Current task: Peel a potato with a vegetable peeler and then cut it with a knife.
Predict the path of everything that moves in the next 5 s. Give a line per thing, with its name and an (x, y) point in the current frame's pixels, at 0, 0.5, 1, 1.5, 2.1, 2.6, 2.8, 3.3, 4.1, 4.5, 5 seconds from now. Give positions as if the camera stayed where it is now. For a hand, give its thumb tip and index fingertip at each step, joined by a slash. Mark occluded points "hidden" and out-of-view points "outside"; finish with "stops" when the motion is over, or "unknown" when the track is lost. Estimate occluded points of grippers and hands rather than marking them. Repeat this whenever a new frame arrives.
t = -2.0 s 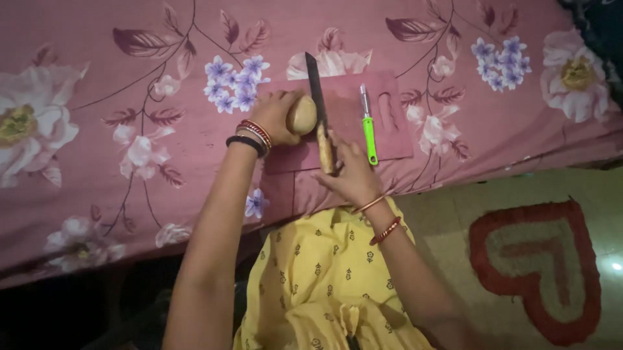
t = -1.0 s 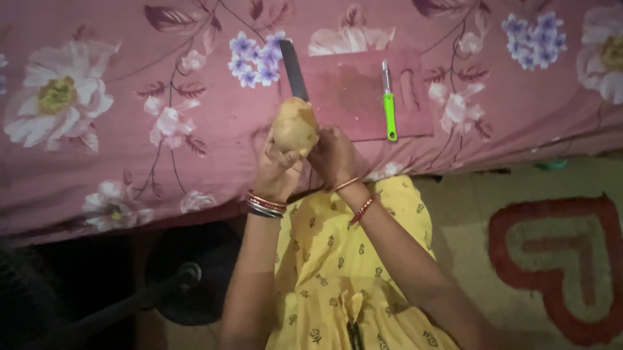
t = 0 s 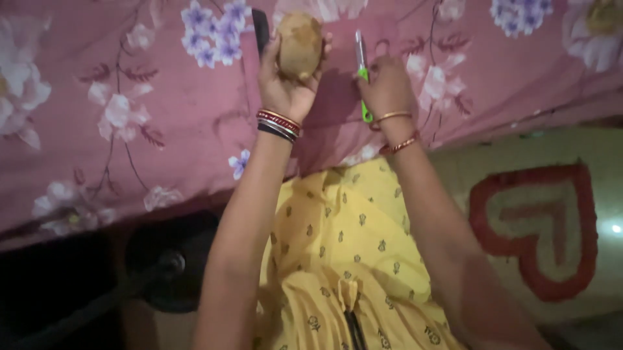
potato: (299, 45) (303, 27) (311, 40) (314, 47) (310, 52) (310, 52) (309, 53) (310, 54) (311, 60) stops
green-handled vegetable peeler: (363, 75) (368, 44) (353, 27) (347, 34) (350, 32) (350, 42) (346, 50) (343, 48) (344, 49) (343, 45) (347, 49)
left hand: (273, 37)/(305, 22) (277, 8)/(308, 5) (296, 15)/(316, 0) (299, 18)/(318, 16) (299, 21)/(318, 25) (297, 22)/(314, 29) (297, 24)/(317, 34) (296, 36)/(312, 35) stops
right hand: (358, 77)/(374, 68) (353, 42)/(363, 33) (333, 36)/outside (316, 74)/(323, 3) (314, 78)/(314, 17) (311, 75)/(307, 28) (312, 73)/(303, 41) (309, 78)/(302, 44) (308, 101)/(320, 14) (306, 91)/(313, 26) (307, 90)/(313, 31)

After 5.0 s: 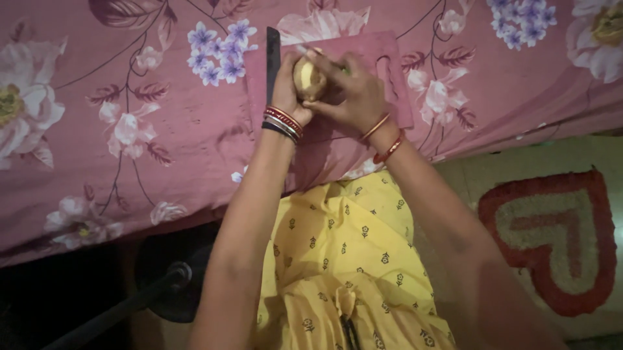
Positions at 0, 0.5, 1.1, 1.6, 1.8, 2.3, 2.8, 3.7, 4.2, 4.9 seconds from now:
potato: (310, 77) (312, 76) (292, 68) (304, 72) (305, 74) (301, 72) (319, 97) (322, 101) (320, 99) (317, 87)
green-handled vegetable peeler: (343, 69) (337, 95) (356, 78) (342, 69) (338, 70) (351, 86) (356, 88) (371, 88) (368, 93) (375, 71)
left hand: (298, 51)/(314, 52) (295, 56)/(310, 55) (275, 49)/(292, 46) (287, 54)/(309, 49) (288, 55)/(305, 51) (287, 53)/(299, 45) (332, 74)/(340, 73) (339, 84)/(333, 52) (329, 76)/(336, 73) (312, 59)/(325, 61)
right hand: (307, 106)/(311, 52) (325, 98)/(300, 90) (346, 74)/(342, 45) (311, 107)/(317, 33) (309, 102)/(314, 36) (340, 64)/(333, 38) (348, 61)/(336, 41) (363, 66)/(346, 61) (359, 71)/(330, 56) (354, 71)/(349, 59)

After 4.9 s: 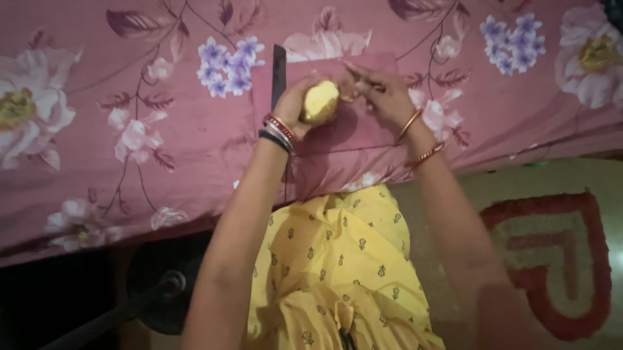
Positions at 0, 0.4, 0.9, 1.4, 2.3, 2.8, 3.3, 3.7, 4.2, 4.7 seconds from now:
potato: (319, 102) (318, 94) (313, 91) (317, 92) (316, 92) (319, 99) (319, 99) (320, 99) (317, 92) (316, 99)
green-handled vegetable peeler: (375, 88) (347, 92) (344, 88) (341, 101) (338, 114) (353, 90) (350, 88) (351, 85) (343, 111) (350, 93)
left hand: (316, 76)/(328, 78) (309, 71)/(318, 72) (304, 67)/(315, 69) (300, 77)/(317, 76) (298, 75)/(314, 70) (307, 77)/(322, 70) (308, 72)/(325, 73) (307, 79)/(329, 76) (300, 82)/(318, 78) (306, 77)/(321, 80)
right hand: (355, 88)/(351, 77) (317, 124)/(326, 55) (314, 113)/(321, 73) (318, 114)/(310, 93) (321, 114)/(306, 108) (325, 123)/(333, 53) (325, 117)/(325, 70) (324, 125)/(324, 76) (334, 114)/(312, 106) (323, 131)/(322, 57)

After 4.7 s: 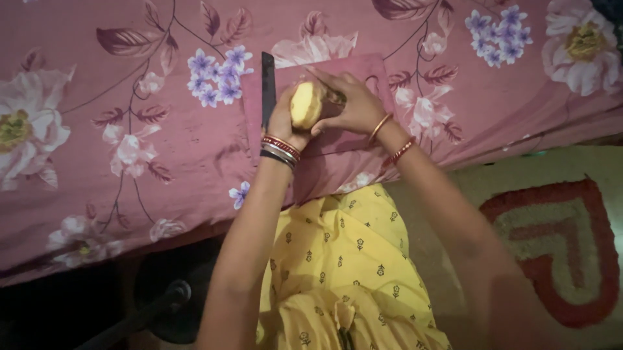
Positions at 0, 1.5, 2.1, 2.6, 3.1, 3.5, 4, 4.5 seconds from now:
green-handled vegetable peeler: (339, 98) (343, 102) (339, 97) (331, 106) (336, 125) (343, 107) (340, 106) (337, 121)
left hand: (296, 84)/(311, 86) (291, 87)/(307, 86) (300, 92)/(317, 94) (291, 95)/(312, 89) (294, 96)/(317, 90) (305, 96)/(318, 99) (302, 93)/(319, 101) (301, 101)/(309, 93)
right hand: (315, 137)/(308, 65) (315, 126)/(323, 66) (317, 127)/(314, 81) (304, 141)/(297, 102) (321, 131)/(300, 125) (316, 140)/(314, 78) (312, 138)/(313, 80) (307, 130)/(296, 112)

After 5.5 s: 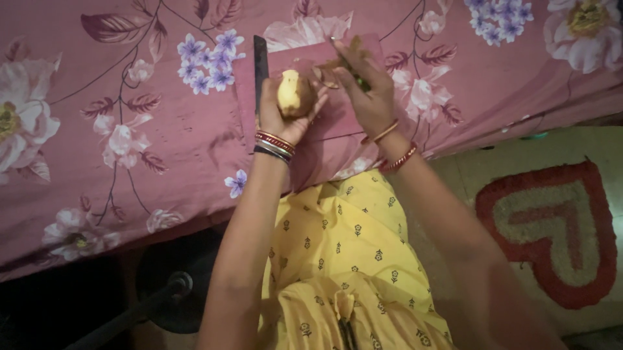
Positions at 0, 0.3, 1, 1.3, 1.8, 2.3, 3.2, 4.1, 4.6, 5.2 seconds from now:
potato: (295, 94) (303, 93) (301, 98) (309, 102) (312, 108) (306, 114) (300, 102) (301, 103) (300, 103) (308, 100)
green-handled vegetable peeler: (359, 79) (340, 92) (348, 87) (345, 88) (348, 93) (356, 84) (338, 98) (339, 86) (338, 74) (342, 82)
left hand: (274, 74)/(296, 72) (286, 77)/(308, 75) (286, 78)/(313, 77) (294, 80)/(319, 80) (308, 82)/(318, 79) (303, 88)/(309, 77) (289, 74)/(311, 67) (292, 76)/(311, 76) (289, 69)/(312, 75) (296, 71)/(320, 75)
right hand: (335, 76)/(340, 45) (310, 123)/(312, 53) (327, 108)/(324, 48) (323, 114)/(313, 56) (339, 82)/(324, 51) (354, 65)/(341, 46) (315, 105)/(302, 78) (317, 132)/(298, 68) (316, 123)/(304, 72) (321, 118)/(307, 64)

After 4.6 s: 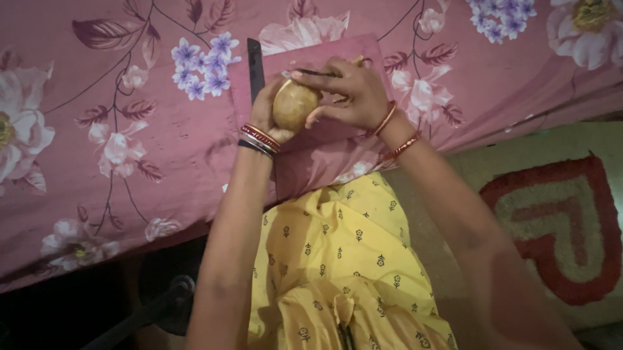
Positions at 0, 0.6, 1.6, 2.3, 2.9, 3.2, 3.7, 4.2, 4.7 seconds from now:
green-handled vegetable peeler: (331, 76) (336, 84) (325, 90) (331, 111) (351, 110) (337, 92) (329, 93) (335, 98) (329, 104)
left hand: (282, 72)/(306, 77) (290, 74)/(314, 77) (283, 77)/(299, 70) (277, 95)/(300, 83) (278, 80)/(298, 74) (287, 85)/(305, 81) (283, 86)/(301, 80) (291, 88)/(311, 75) (281, 88)/(301, 82)
right hand: (310, 126)/(297, 75) (315, 120)/(300, 66) (302, 123)/(295, 83) (315, 121)/(292, 109) (335, 86)/(336, 58) (311, 121)/(303, 60) (306, 118)/(295, 83) (307, 131)/(300, 90) (306, 129)/(293, 104)

